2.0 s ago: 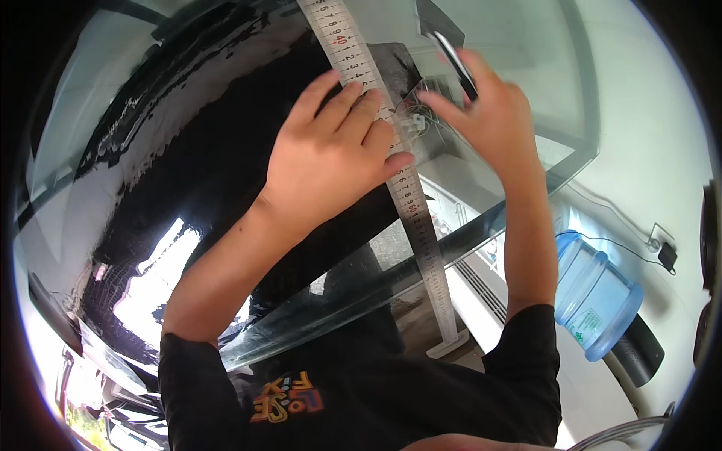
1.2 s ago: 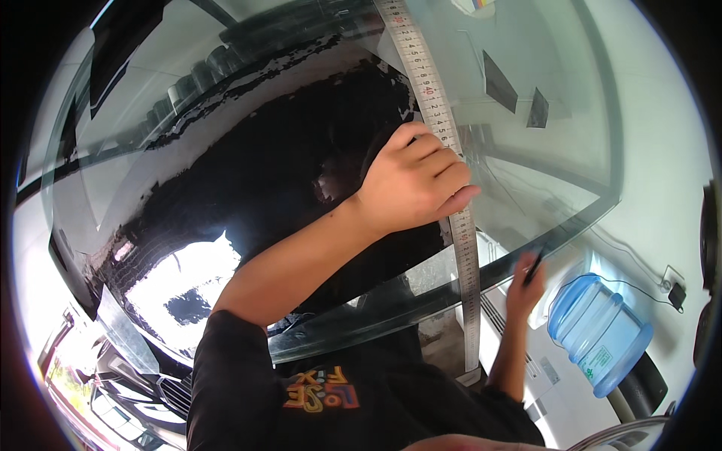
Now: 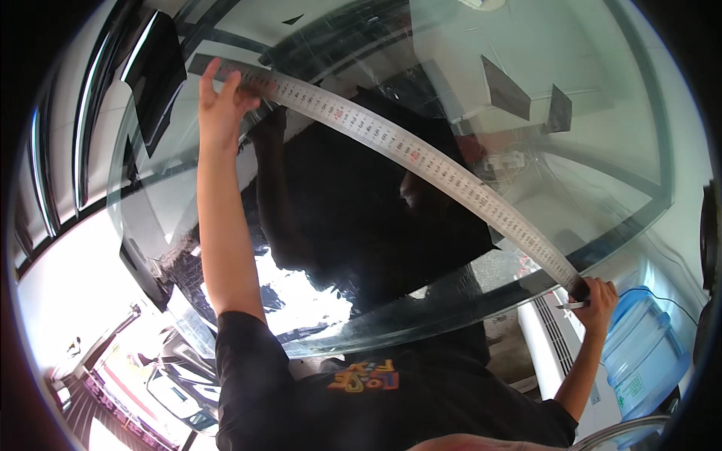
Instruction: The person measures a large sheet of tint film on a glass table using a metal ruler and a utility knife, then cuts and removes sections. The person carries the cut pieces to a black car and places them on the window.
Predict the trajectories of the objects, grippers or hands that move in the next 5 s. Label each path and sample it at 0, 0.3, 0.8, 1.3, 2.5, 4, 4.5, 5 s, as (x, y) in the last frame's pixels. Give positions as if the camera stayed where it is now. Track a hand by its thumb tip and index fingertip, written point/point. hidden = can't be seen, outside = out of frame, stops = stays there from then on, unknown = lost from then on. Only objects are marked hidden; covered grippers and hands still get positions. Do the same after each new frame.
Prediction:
long metal ruler: (415, 156) (433, 165) (408, 141) (412, 154) (409, 161) (416, 196) (425, 158) (423, 158)
utility knife: (573, 304) (587, 294) (533, 257) (543, 271) (554, 277) (548, 269) stops
left hand: (234, 74)/(223, 61) (290, 91)/(283, 68) (322, 113)/(325, 77) (332, 119)/(335, 85) (334, 124)/(336, 88) unknown
right hand: (573, 295)/(588, 280) (586, 289)/(604, 271) (521, 239)/(553, 218) (532, 255)/(559, 238) (545, 259)/(564, 243) (532, 254)/(558, 233) stops

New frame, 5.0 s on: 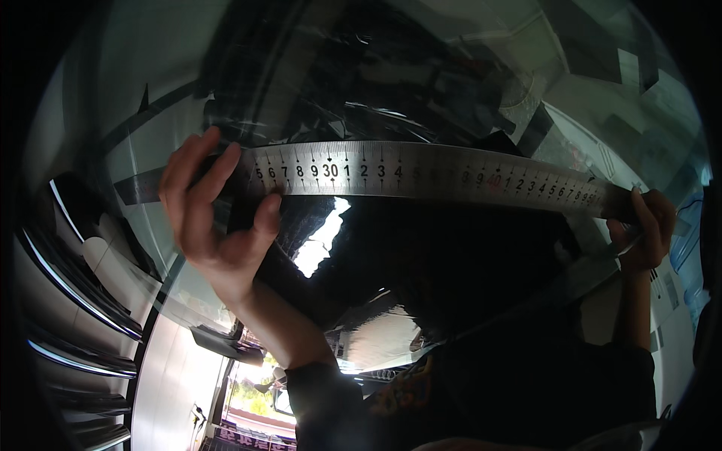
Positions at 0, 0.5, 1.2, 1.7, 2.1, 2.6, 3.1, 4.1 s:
long metal ruler: (442, 175) (458, 160) (462, 150) (463, 155) (496, 168) (484, 114) (545, 10) (540, 192)
utility knife: (630, 244) (659, 256) (501, 117) (485, 124) (566, 147) (676, 220) (683, 210) (597, 295)
left hand: (281, 192)/(231, 147) (514, 282)/(499, 226) (509, 243)/(483, 187) (502, 247)/(483, 179) (493, 244)/(480, 180) (498, 257)/(496, 166) (545, 201)/(486, 112) (487, 221)/(468, 168)
right hand: (610, 219)/(637, 186) (632, 269)/(645, 217) (529, 134)/(550, 126) (516, 132)/(546, 130) (583, 156)/(605, 156) (644, 230)/(672, 205) (665, 208)/(680, 196) (573, 296)/(593, 294)

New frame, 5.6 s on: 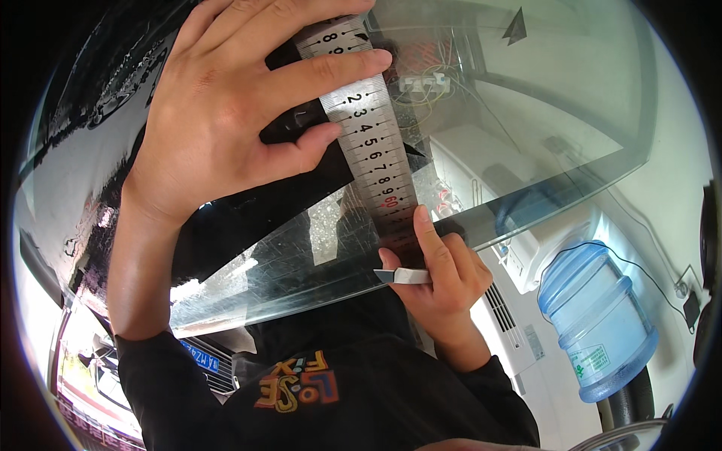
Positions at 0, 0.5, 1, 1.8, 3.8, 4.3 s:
long metal ruler: (347, 73) (350, 72) (345, 61) (349, 59) outside outside
utility knife: (408, 276) (420, 279) (444, 183) (426, 171) (558, 221) (453, 216)
left hand: (302, 132)/(366, 72) (310, 106)/(370, 58) (361, 197)/(390, 163) (366, 199)/(392, 164) (415, 322)/(419, 305) outside
right hand: (386, 250)/(421, 208) (399, 259)/(423, 227) (438, 210)/(448, 227) (427, 205)/(446, 226) (541, 223)/(538, 224) (442, 224)/(444, 200)

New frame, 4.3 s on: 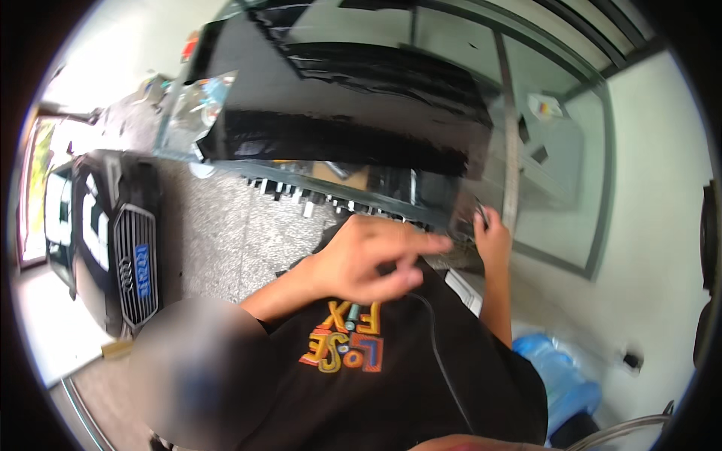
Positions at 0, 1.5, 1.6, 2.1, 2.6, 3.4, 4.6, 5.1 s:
utility knife: (483, 214) (472, 188) (471, 189) (480, 188) (502, 146) (382, 3) hidden (529, 262)
large black tint film sheet: (355, 113) (355, 113) (355, 113) (355, 113) (338, 133) (267, 82) (232, 155) (177, 317)
left hand: (415, 280)/(429, 257) (449, 126)/(465, 107) (440, 165)/(465, 148) (308, 79)/(295, 61) (215, 160)/(222, 165) (231, 105)/(228, 95) unknown
right hand: (479, 214)/(482, 208) (479, 189)/(479, 167) (481, 191)/(480, 169) (494, 188)/(490, 171) (497, 149)/(497, 141) (366, 9)/(379, 6) unknown

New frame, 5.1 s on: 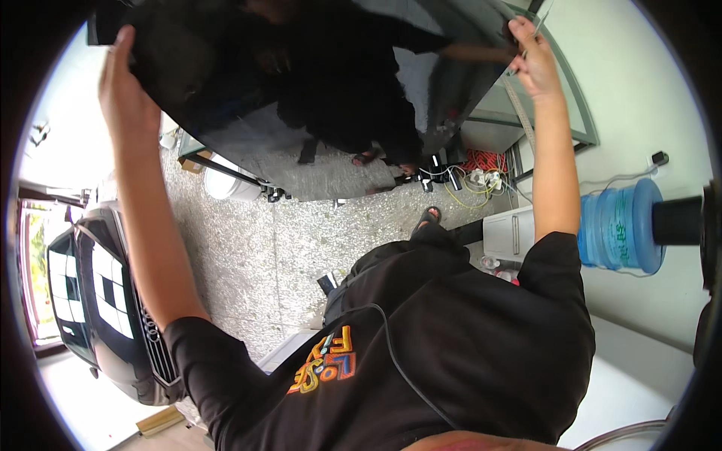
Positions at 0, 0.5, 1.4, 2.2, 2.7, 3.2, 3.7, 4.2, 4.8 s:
long metal ruler: (519, 110) (519, 110) (519, 110) (475, 34) (507, 83) (510, 65) (409, 41) (396, 69) (372, 64)
utility knife: (532, 34) (513, 71) (461, 63) (513, 93) (550, 151) (559, 133) (504, 83) (453, 84) (477, 90)
large black tint film sheet: (333, 85) (390, 114) (394, 109) (391, 100) (392, 89) stops
left hand: (122, 38)/(133, 29) (274, 66)/(276, 62) (329, 86)/(323, 93) (351, 90)/(344, 78) (390, 89)/(394, 77) (429, 60)/(430, 55) (289, 32)/(301, 36) (263, 117)/(269, 119) (273, 113)/(272, 111)
right hand: (516, 25)/(512, 20) (498, 59)/(500, 60) (453, 70)/(462, 76) (507, 93)/(507, 92) (546, 147)/(549, 150) (551, 125)/(549, 141) (492, 81)/(503, 87) (448, 83)/(452, 83) (472, 86)/(476, 81)

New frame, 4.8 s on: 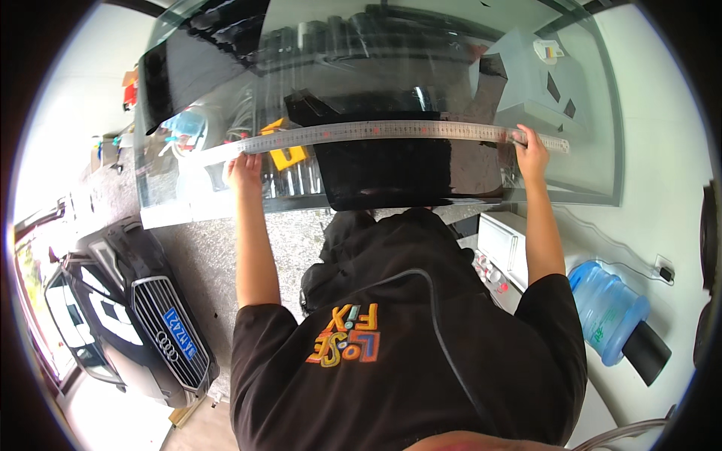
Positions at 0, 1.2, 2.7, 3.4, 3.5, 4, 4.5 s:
long metal ruler: (389, 129) (364, 120) (353, 137) stops
utility knife: (518, 141) (536, 152) (551, 152) stops
left hand: (240, 153)/(238, 149) (251, 164)/(240, 143) (253, 158)/(239, 144) (252, 153)/(239, 139) (252, 153)/(239, 139) (249, 158)/(236, 143) (252, 153)/(238, 139)
right hand: (513, 134)/(519, 126) (525, 148)/(534, 129) (543, 156)/(548, 138) stops

